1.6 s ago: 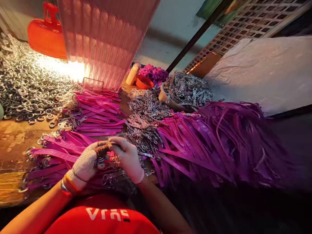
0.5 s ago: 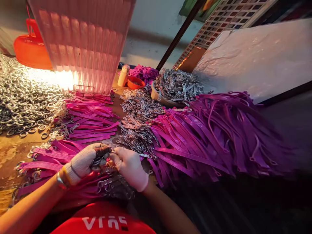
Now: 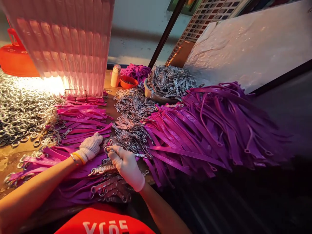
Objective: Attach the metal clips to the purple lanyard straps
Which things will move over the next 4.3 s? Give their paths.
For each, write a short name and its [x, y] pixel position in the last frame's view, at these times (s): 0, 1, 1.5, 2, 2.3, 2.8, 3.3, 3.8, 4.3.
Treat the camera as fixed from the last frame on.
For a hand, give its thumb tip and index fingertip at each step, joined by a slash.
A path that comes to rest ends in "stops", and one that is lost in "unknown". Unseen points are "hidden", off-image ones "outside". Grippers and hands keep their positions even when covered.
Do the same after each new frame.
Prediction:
bunch of metal rings: [89, 166] [86, 167] [86, 166] [80, 160] [81, 167] [82, 173] [81, 179] [87, 166] hidden
silver metal clip: [108, 149] [98, 158] [107, 154] hidden hidden hidden hidden hidden hidden
purple lanyard strap: [80, 139] [64, 155] [66, 153] hidden hidden hidden hidden hidden hidden
silver metal clip: hidden hidden hidden [115, 125] [110, 129] [97, 151] [92, 156] [101, 152] [111, 148]
left hand: [102, 144]/[101, 144] [93, 164]/[94, 167] [95, 158]/[100, 156] [85, 149]/[95, 147] [89, 155]/[98, 148] [89, 163]/[95, 155] [89, 162]/[93, 162] [95, 150]/[94, 157] [115, 125]/[114, 126]
right hand: [110, 152]/[106, 151] [102, 163]/[100, 154] [104, 152]/[110, 151] [116, 124]/[115, 126] [113, 131]/[110, 130] [96, 157]/[94, 151] [94, 158]/[91, 150] [99, 158]/[104, 162] [113, 149]/[109, 149]

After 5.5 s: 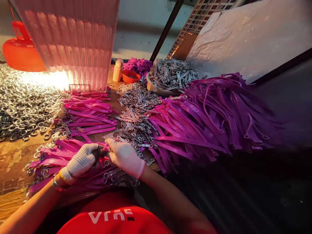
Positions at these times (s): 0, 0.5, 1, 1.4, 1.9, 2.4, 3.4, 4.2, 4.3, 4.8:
bunch of metal rings: [96, 158] [93, 159] [91, 160] [88, 161] [89, 163] [98, 168] hidden [92, 162] [92, 162] [92, 166]
purple lanyard strap: [87, 138] [92, 144] hidden hidden hidden hidden hidden hidden hidden hidden
silver metal clip: hidden hidden hidden [131, 128] [116, 137] [106, 149] [124, 132] [103, 148] [103, 149] [104, 153]
left hand: [97, 158]/[107, 155] [86, 156]/[95, 154] unknown
right hand: [111, 152]/[107, 144] [108, 154]/[112, 151] [130, 126]/[131, 125] [130, 131]/[131, 130] [120, 137]/[117, 135] [109, 149]/[105, 152] [126, 133]/[121, 131] [106, 149]/[102, 143] [106, 151]/[101, 142] [109, 158]/[106, 156]

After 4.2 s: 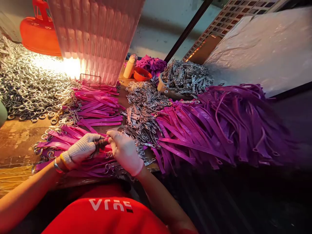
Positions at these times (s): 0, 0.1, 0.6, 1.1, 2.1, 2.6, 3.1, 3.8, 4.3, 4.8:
bunch of metal rings: [96, 150] [96, 150] [96, 153] [96, 156] [60, 139] [99, 141] [99, 141] hidden hidden [98, 159]
silver metal clip: [108, 138] [108, 139] [108, 143] [109, 141] [121, 134] hidden hidden hidden hidden hidden
purple lanyard strap: [88, 127] [88, 127] [88, 129] [90, 129] [92, 131] hidden hidden hidden hidden hidden
silver metal clip: hidden hidden hidden hidden hidden [123, 113] [118, 125] [118, 139] [118, 140] [112, 148]
left hand: [106, 144]/[105, 150] [106, 144]/[105, 151] [105, 149]/[102, 157] [106, 144]/[104, 152] [67, 131]/[72, 125] [105, 130]/[109, 127] [102, 132]/[106, 126] [104, 146]/[104, 144] [105, 148]/[105, 151] [110, 150]/[110, 153]
right hand: [111, 139]/[107, 133] [110, 141]/[107, 133] [112, 148]/[109, 147] [107, 146]/[105, 136] [116, 136]/[123, 135] [126, 112]/[126, 110] [120, 124]/[117, 118] [120, 141]/[117, 139] [121, 144]/[116, 139] [115, 149]/[112, 146]

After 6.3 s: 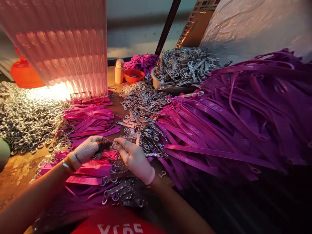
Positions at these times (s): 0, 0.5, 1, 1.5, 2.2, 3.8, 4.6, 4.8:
bunch of metal rings: hidden hidden hidden [84, 161] [93, 170] hidden [89, 165] [86, 177]
silver metal clip: [115, 145] [103, 157] [103, 161] [110, 159] hidden hidden hidden hidden
purple lanyard strap: [83, 137] [78, 152] [78, 153] [95, 158] hidden hidden hidden hidden
silver metal clip: hidden hidden hidden hidden [108, 148] [118, 148] [106, 153] [104, 157]
purple lanyard strap: hidden hidden hidden hidden hidden [87, 138] [70, 153] [72, 155]
left hand: [111, 142]/[110, 149] [100, 164]/[98, 170] [101, 165]/[97, 171] [89, 147]/[95, 150] [100, 154]/[104, 163] [117, 136]/[119, 132] [101, 150]/[99, 157] [100, 158]/[95, 167]
right hand: [117, 146]/[113, 142] [105, 157]/[103, 154] [106, 166]/[108, 161] [113, 160]/[112, 154] [113, 149]/[110, 146] [121, 148]/[116, 146] [108, 157]/[103, 152] [104, 160]/[101, 157]

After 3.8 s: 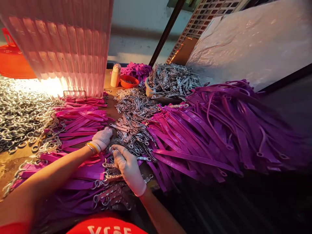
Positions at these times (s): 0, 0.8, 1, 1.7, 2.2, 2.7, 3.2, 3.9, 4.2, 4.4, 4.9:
bunch of metal rings: hidden [81, 167] [76, 180] [81, 180] [76, 169] [72, 158] [83, 162] [77, 168] [75, 167] [71, 167] [73, 177]
silver metal clip: [111, 150] [99, 155] [97, 159] [95, 166] [104, 161] hidden hidden hidden hidden hidden hidden
purple lanyard strap: [78, 138] [60, 154] [63, 156] [68, 156] [73, 158] hidden hidden hidden hidden hidden hidden
silver metal clip: hidden hidden hidden hidden hidden [110, 124] [99, 144] [87, 161] [86, 165] [88, 161] [82, 164]
left hand: [109, 138]/[112, 134] [95, 152]/[92, 159] [93, 160]/[87, 169] [90, 174]/[90, 178] [40, 156]/[41, 157] [78, 144]/[83, 143] [84, 153]/[86, 149] [86, 167]/[88, 158] [86, 170]/[84, 157] [82, 167]/[78, 156] [79, 169]/[85, 160]
right hand: [115, 150]/[110, 149] [101, 159]/[96, 154] [97, 162]/[94, 159] [98, 170]/[97, 166] [95, 171]/[100, 168] [112, 126]/[111, 125] [99, 142]/[97, 140] [84, 168]/[84, 159] [84, 171]/[84, 160] [83, 169]/[85, 157] [77, 167]/[81, 161]

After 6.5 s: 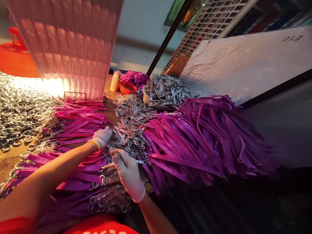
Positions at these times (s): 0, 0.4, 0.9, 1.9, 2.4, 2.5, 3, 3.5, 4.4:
bunch of metal rings: hidden [85, 158] hidden hidden hidden [69, 160] [74, 179] [68, 181] [78, 172]
silver metal clip: [112, 152] [103, 152] [90, 160] [102, 163] hidden hidden hidden hidden hidden
purple lanyard strap: [77, 139] [65, 146] [67, 152] [70, 158] hidden hidden hidden hidden hidden
silver metal clip: hidden hidden hidden hidden hidden hidden hidden [110, 169] [82, 171]
left hand: [114, 136]/[112, 136] [98, 149]/[97, 155] [82, 172]/[83, 175] unknown
right hand: [114, 155]/[109, 152] [106, 154]/[100, 150] [91, 163]/[89, 159] [94, 172]/[101, 166] [121, 146]/[120, 143] [121, 147]/[120, 145] [122, 143]/[121, 144] [119, 184]/[113, 184] [85, 175]/[81, 165]

